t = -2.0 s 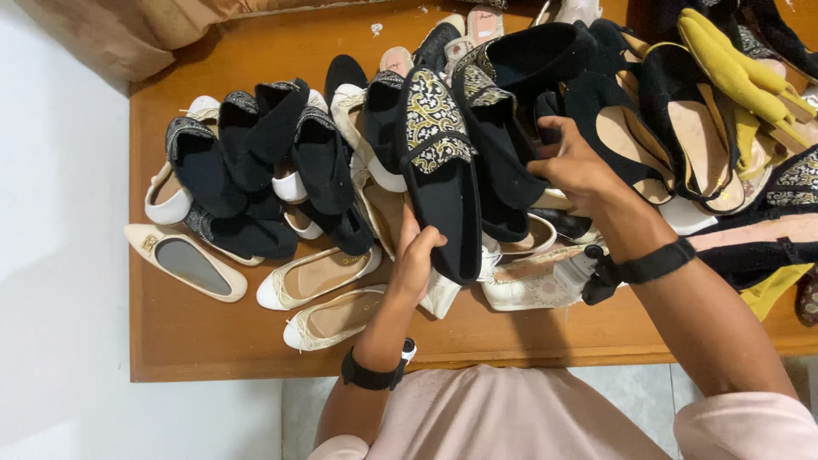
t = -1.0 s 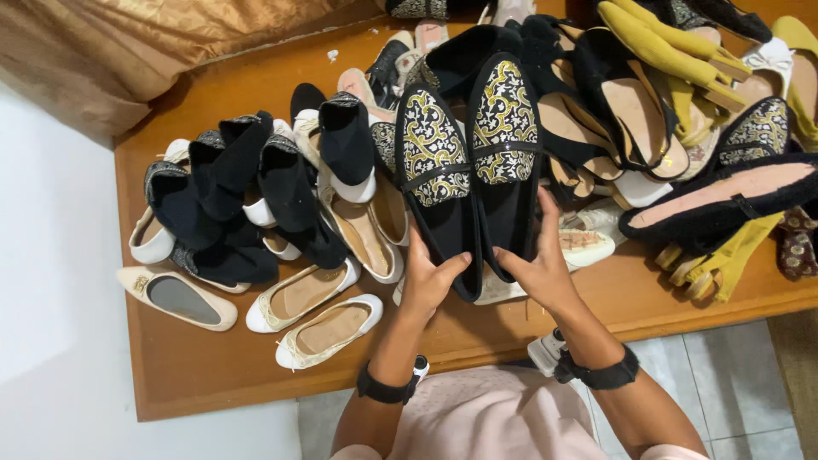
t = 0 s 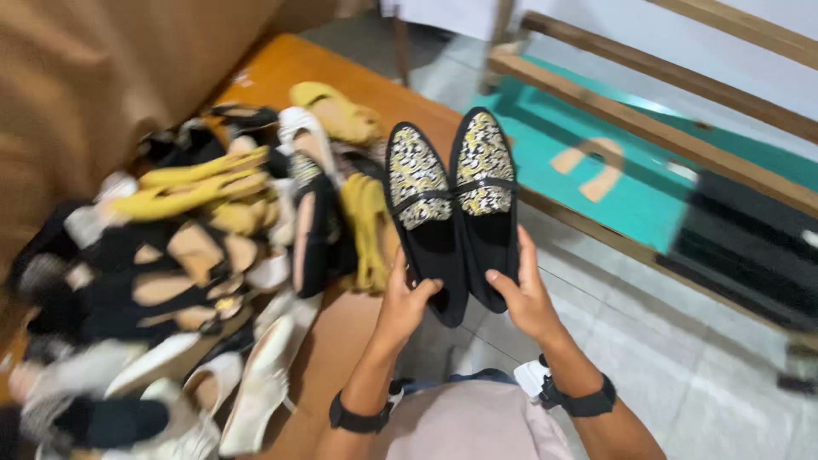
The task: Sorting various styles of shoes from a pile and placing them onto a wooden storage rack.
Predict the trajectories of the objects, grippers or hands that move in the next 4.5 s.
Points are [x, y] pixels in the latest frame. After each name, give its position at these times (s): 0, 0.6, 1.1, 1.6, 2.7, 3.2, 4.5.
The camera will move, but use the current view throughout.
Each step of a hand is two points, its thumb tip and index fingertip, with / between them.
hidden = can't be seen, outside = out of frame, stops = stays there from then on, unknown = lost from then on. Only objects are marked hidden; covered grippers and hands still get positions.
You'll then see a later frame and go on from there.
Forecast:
black loafer with gold embroidery: [424, 220] [565, 134] [557, 67] [547, 50] [546, 42] [555, 17] hidden
black loafer with gold embroidery: [486, 208] [620, 144] [600, 72] [584, 57] [584, 43] [588, 25] hidden
left hand: [436, 283]/[421, 235] [544, 169]/[532, 138] [530, 84]/[532, 68] [524, 63]/[521, 56] [530, 65]/[519, 53] [535, 60]/[521, 41] [392, 359]/[384, 350]
right hand: [491, 274]/[515, 225] [601, 193]/[623, 168] [592, 107]/[609, 91] [573, 86]/[585, 92] [572, 75]/[589, 75] [573, 85]/[594, 59] [491, 205]/[480, 203]

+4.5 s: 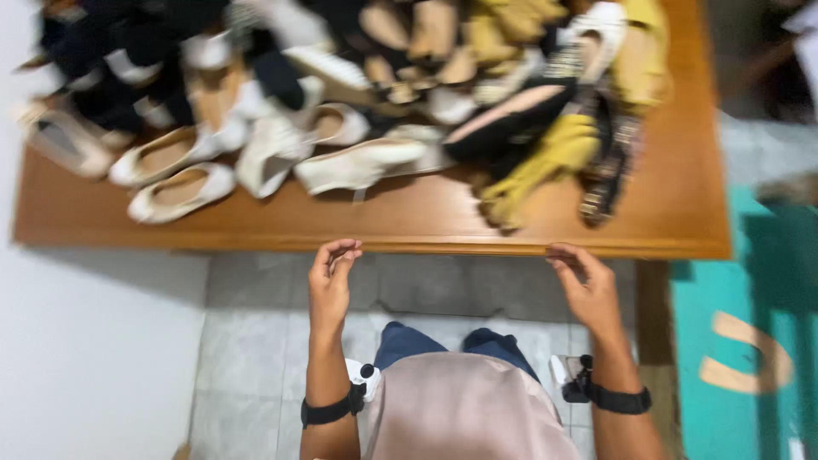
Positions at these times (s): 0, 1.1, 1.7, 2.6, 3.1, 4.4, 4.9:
black loafer with silver geometric pattern: hidden [160, 59] [160, 59] [176, 60] [185, 58] [171, 70] [230, 96]
black loafer with silver geometric pattern: hidden [195, 46] [195, 46] [206, 45] [206, 33] [244, 74] [304, 113]
left hand: [348, 255]/[352, 244] [66, 166]/[74, 161] [1, 63]/[10, 60] [47, 28]/[54, 44] [69, 37]/[61, 36] outside [24, 115]/[13, 82]
right hand: [559, 262]/[555, 249] [197, 120]/[189, 110] [77, 73]/[70, 63] [63, 44]/outside [60, 33]/[63, 16] [44, 53]/[65, 35] [98, 122]/[121, 107]

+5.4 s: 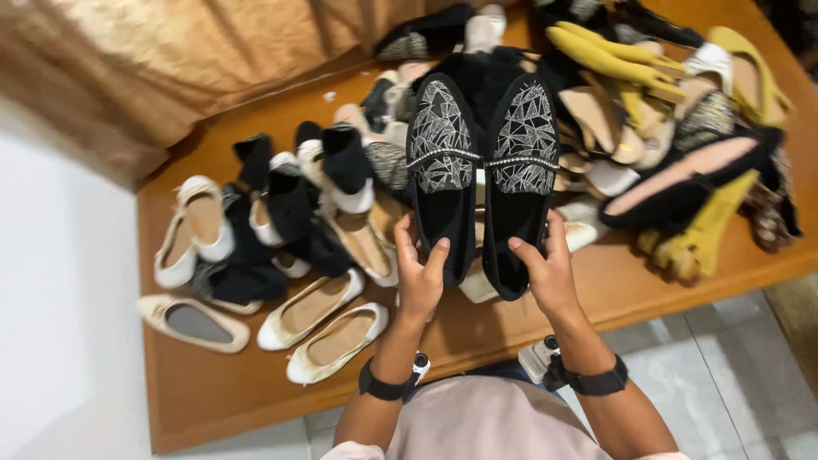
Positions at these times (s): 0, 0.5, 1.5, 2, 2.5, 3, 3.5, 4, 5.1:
black loafer with silver geometric pattern: [442, 179] [632, 206] outside outside outside outside outside outside outside
black loafer with silver geometric pattern: [520, 185] [703, 235] outside outside outside outside outside outside outside
left hand: [445, 240]/[422, 211] [595, 269]/[576, 228] outside outside outside outside outside outside outside
right hand: [513, 241]/[528, 212] [672, 290]/[696, 263] outside outside outside outside outside outside outside

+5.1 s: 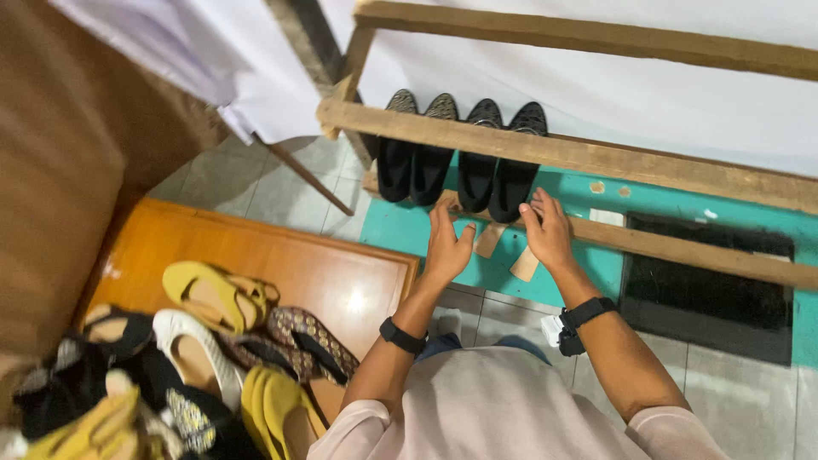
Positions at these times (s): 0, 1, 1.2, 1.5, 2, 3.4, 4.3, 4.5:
left hand: [470, 226]/[449, 200] outside outside outside outside outside outside outside
right hand: [524, 207]/[539, 188] [393, 410]/[383, 406] outside outside outside outside outside outside

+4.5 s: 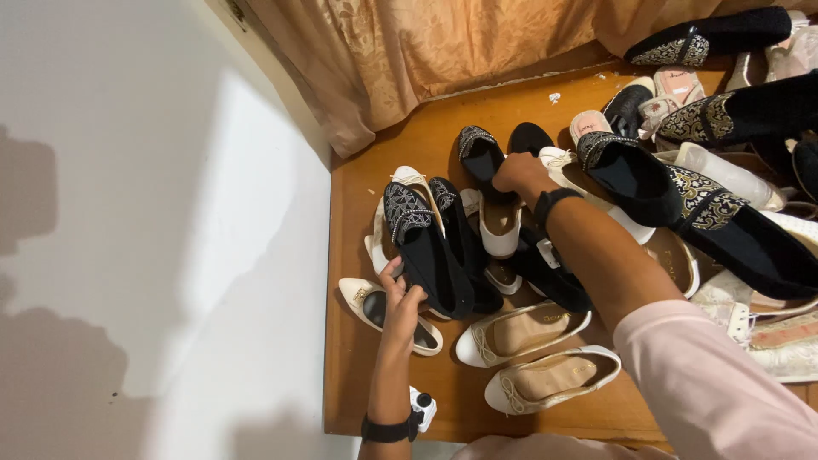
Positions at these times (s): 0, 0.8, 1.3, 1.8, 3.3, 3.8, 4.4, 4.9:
black loafer with silver geometric pattern: [427, 248] [432, 220] [466, 240] [613, 298] outside outside outside outside
black loafer with silver geometric pattern: [483, 160] [496, 180] [530, 221] [698, 304] outside outside outside outside
left hand: [419, 288]/[399, 258] [440, 292]/[415, 253] [485, 337]/[461, 292] outside/[661, 406] unknown
right hand: [498, 181]/[514, 172] [537, 257]/[543, 215] [564, 346]/[580, 297] outside/[809, 446] unknown

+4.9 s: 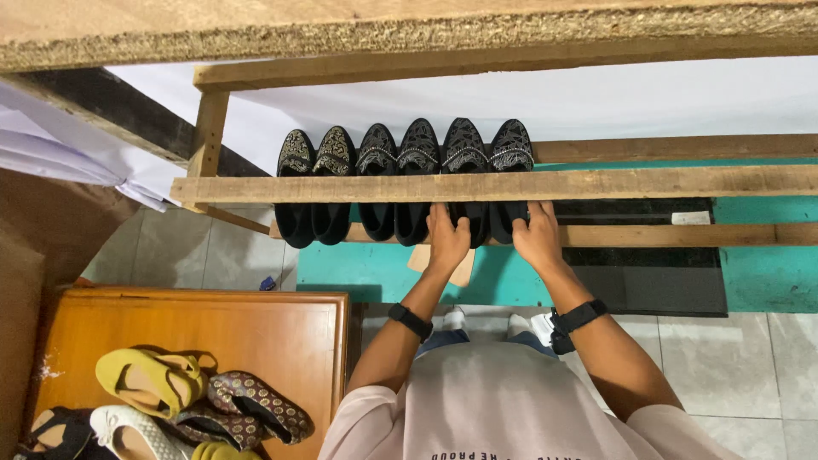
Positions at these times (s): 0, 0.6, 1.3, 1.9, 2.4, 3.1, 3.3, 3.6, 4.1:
black loafer with silver geometric pattern: [464, 181] [469, 179] [467, 174] [462, 162] [462, 162] hidden hidden hidden hidden
black loafer with silver geometric pattern: [510, 180] [514, 178] [507, 176] [505, 154] [505, 154] hidden hidden hidden hidden
left hand: [462, 219]/[440, 189] [466, 214]/[446, 188] [458, 205]/[446, 192] [452, 252]/[435, 229] outside outside outside outside outside
right hand: [522, 219]/[529, 193] [525, 204]/[534, 189] [519, 208]/[531, 194] [532, 202]/[546, 171] [444, 301]/[437, 301] outside outside outside outside

